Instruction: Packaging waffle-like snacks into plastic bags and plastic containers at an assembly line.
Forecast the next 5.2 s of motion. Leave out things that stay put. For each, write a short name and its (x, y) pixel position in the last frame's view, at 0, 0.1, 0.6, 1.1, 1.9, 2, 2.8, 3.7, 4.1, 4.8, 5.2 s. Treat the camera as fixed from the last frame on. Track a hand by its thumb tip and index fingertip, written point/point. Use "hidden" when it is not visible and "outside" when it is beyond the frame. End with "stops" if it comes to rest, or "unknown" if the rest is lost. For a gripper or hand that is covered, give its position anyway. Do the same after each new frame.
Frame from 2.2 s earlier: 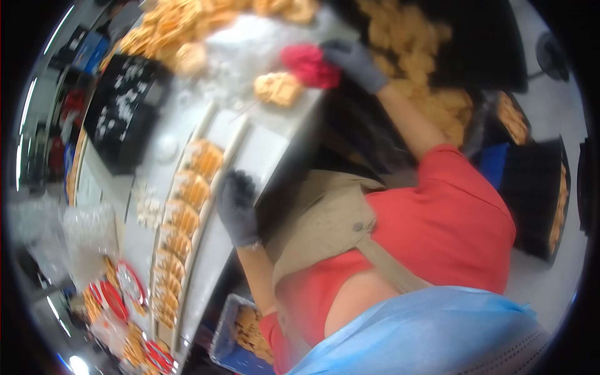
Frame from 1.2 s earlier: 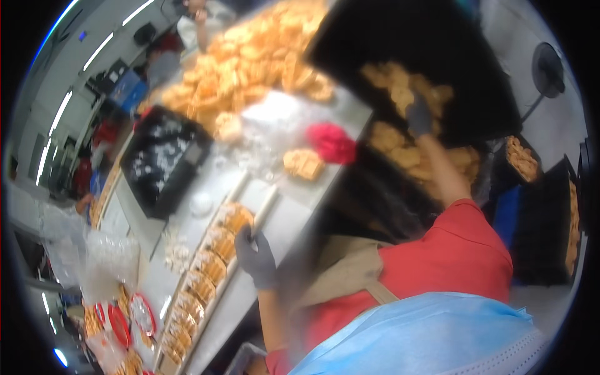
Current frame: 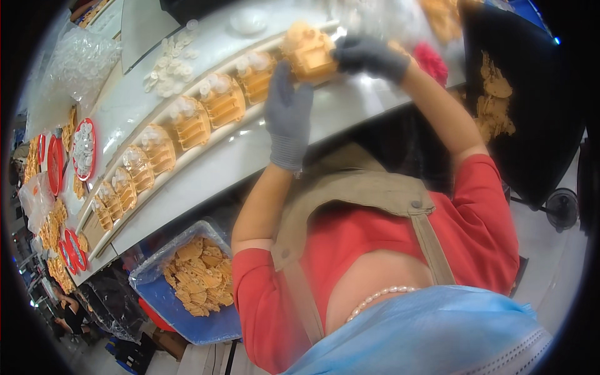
orange plastic shell half with white gears: (310, 62) (307, 60) (307, 61) (320, 61) (382, 87) (386, 90) (388, 93) (360, 81) (363, 89) (388, 114) (374, 111)
orange plastic shell cover: (309, 49) (305, 50) (306, 53) (322, 52) (389, 82) (394, 85) (397, 88) (373, 77) (378, 84) (401, 110) (383, 107)
left hand: (303, 84)/(285, 63) (305, 82)/(287, 62) (302, 79)/(287, 60) (310, 62)/(301, 46) (395, 98)/(384, 70) (401, 103)/(394, 70) (406, 107)/(390, 75) (372, 78)/(364, 61) (377, 96)/(367, 73) (401, 119)/(395, 99) (387, 107)/(377, 98)
right hand: (332, 53)/(334, 59) (324, 56)/(329, 61) (311, 37)/(316, 49) (333, 46)/(323, 33) (427, 56)/(394, 66) (433, 59)/(399, 68) (442, 55)/(401, 71) (389, 101)/(387, 71) (390, 109)/(402, 82) (427, 102)/(417, 97) (385, 116)/(389, 99)

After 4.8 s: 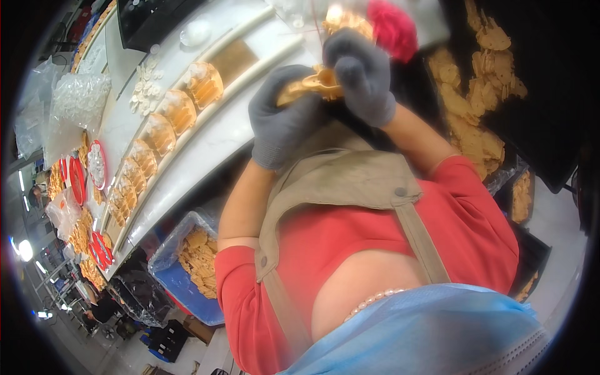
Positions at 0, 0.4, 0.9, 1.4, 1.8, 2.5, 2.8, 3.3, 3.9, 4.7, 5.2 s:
orange plastic shell half with white gears: (311, 89) (321, 87) (333, 30) (466, 135) hidden hidden hidden hidden hidden hidden hidden
orange plastic shell cover: (309, 82) (321, 81) (336, 24) (468, 132) hidden hidden hidden hidden hidden hidden hidden
assembled orange plastic toy: (347, 23) (347, 23) (338, 15) (477, 127) hidden hidden hidden hidden hidden hidden hidden
orange plastic shell half with white gears: (202, 84) (202, 84) (202, 84) (202, 84) (202, 84) (202, 84) (202, 84) (202, 84) (214, 70) (219, 67) (293, 62)
left hand: (318, 92)/(308, 72) (319, 81)/(314, 74) (324, 22)/(334, 23) (405, 91)/(409, 82) (402, 105)/(403, 93) (372, 105)/(372, 94) (338, 109)/(343, 97) (269, 102)/(259, 88) (217, 75)/(210, 71) (218, 66)/(205, 54) (276, 67)/(286, 49)
right hand: (326, 65)/(330, 63) (323, 90)/(332, 71) (323, 27)/(342, 16) (476, 144)/(475, 117) (509, 174)/(506, 167) (504, 152)/(509, 152) (490, 120)/(491, 119) (466, 98)/(468, 92) (493, 62)/(496, 55) (514, 55)/(515, 46) (452, 50)/(442, 45)

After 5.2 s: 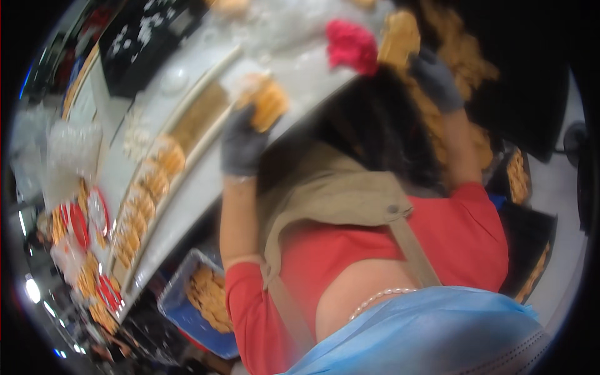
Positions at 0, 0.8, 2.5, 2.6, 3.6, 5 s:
orange plastic shell half with white gears: (262, 100) (308, 114) (295, 103) (299, 106) (316, 114) hidden
orange plastic shell cover: (399, 40) (311, 105) (295, 97) (299, 100) (313, 108) hidden
orange plastic shell half with white gears: (167, 155) (167, 155) (167, 155) (167, 155) (167, 155) (177, 140)
left hand: (246, 108)/(254, 88) (280, 106)/(290, 87) (287, 109)/(256, 82) (296, 113)/(262, 85) (313, 123)/(292, 96) (182, 142)/(164, 139)
right hand: (409, 52)/(400, 50) (338, 103)/(336, 105) (358, 62)/(320, 64) (348, 65)/(313, 70) (330, 122)/(321, 85) (473, 89)/(472, 79)

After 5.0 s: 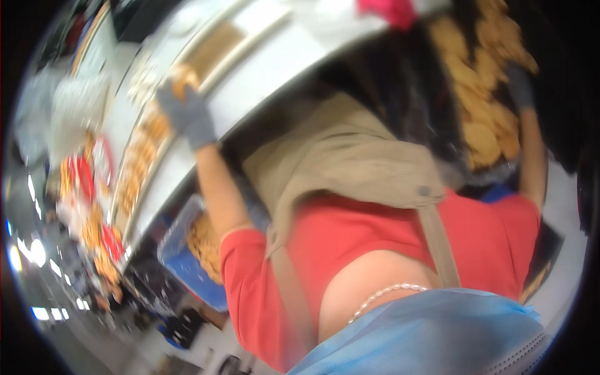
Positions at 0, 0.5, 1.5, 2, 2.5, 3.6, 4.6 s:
orange plastic shell half with white gears: (182, 82) (189, 74) (240, 72) (268, 61) (266, 62) (476, 119) hidden
orange plastic shell cover: hidden (419, 14) (260, 57) (276, 53) (275, 53) (475, 116) hidden
left hand: (188, 84)/(169, 82) (197, 66)/(156, 71) (224, 56)/(245, 38) (282, 58)/(264, 37) (279, 60)/(252, 37) (329, 69)/(327, 49) (152, 125)/(145, 124)
right hand: (506, 74)/(506, 64) (444, 21)/(439, 6) (291, 60)/(294, 62) (281, 31)/(276, 16) (279, 26)/(280, 12) (486, 123)/(486, 109) (495, 73)/(496, 56)

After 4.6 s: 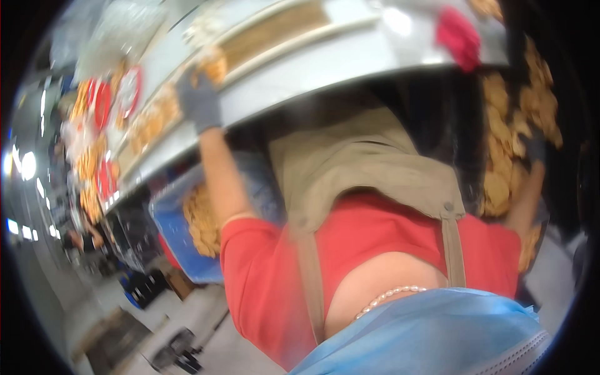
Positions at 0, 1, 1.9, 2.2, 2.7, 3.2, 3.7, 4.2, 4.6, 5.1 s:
orange plastic shell half with white gears: (210, 66) (206, 61) (414, 91) (409, 91) (420, 86) (429, 86) (416, 65) (422, 72) (419, 63) (385, 49)
orange plastic shell cover: hidden (486, 96) (418, 92) (414, 87) (419, 81) (428, 79) (413, 59) (419, 67) (417, 58) (389, 45)
left hand: (200, 74)/(193, 70) (196, 60)/(200, 52) (391, 47)/(420, 63) (416, 78)/(413, 64) (426, 97)/(422, 69) (429, 97)/(425, 68) (423, 74)/(414, 46) (426, 87)/(416, 53) (428, 69)/(416, 41) (378, 29)/(386, 20)
right hand: (523, 134)/(528, 118) (492, 115)/(482, 102) (435, 113)/(435, 117) (428, 109)/(426, 105) (440, 64)/(430, 66) (462, 55)/(436, 68) (450, 26)/(421, 45) (455, 31)/(425, 47) (438, 18)/(419, 39) (379, 75)/(397, 22)

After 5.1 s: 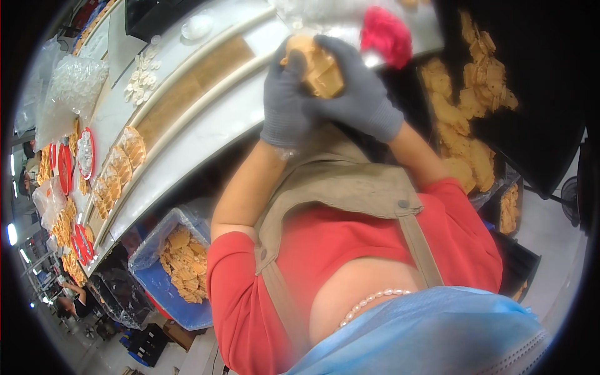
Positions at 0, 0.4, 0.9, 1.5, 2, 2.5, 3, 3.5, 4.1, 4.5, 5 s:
orange plastic shell half with white gears: (313, 70) (319, 73) (311, 90) (310, 86) (310, 85) (316, 95) (315, 95) (300, 83) (293, 80) (293, 81) (297, 88)
orange plastic shell cover: (317, 65) (324, 67) (367, 48) (363, 40) (349, 54) (334, 61) (336, 60) (334, 48) (306, 71) (297, 75) (299, 82)
left hand: (301, 53)/(312, 38) (328, 87)/(310, 45) (317, 102)/(302, 53) (325, 103)/(306, 59) (323, 98)/(308, 59) (327, 105)/(314, 62) (320, 105)/(318, 58) (273, 79)/(291, 57) (250, 82)/(280, 52) (254, 81)/(287, 56) (289, 73)/(286, 54)
right hand: (312, 98)/(324, 39) (320, 98)/(332, 48) (384, 60)/(353, 35) (343, 58)/(341, 36) (326, 77)/(322, 48) (316, 73)/(312, 29) (318, 80)/(317, 24) (327, 66)/(332, 47) (297, 89)/(309, 46) (292, 109)/(303, 50) (313, 87)/(315, 49)

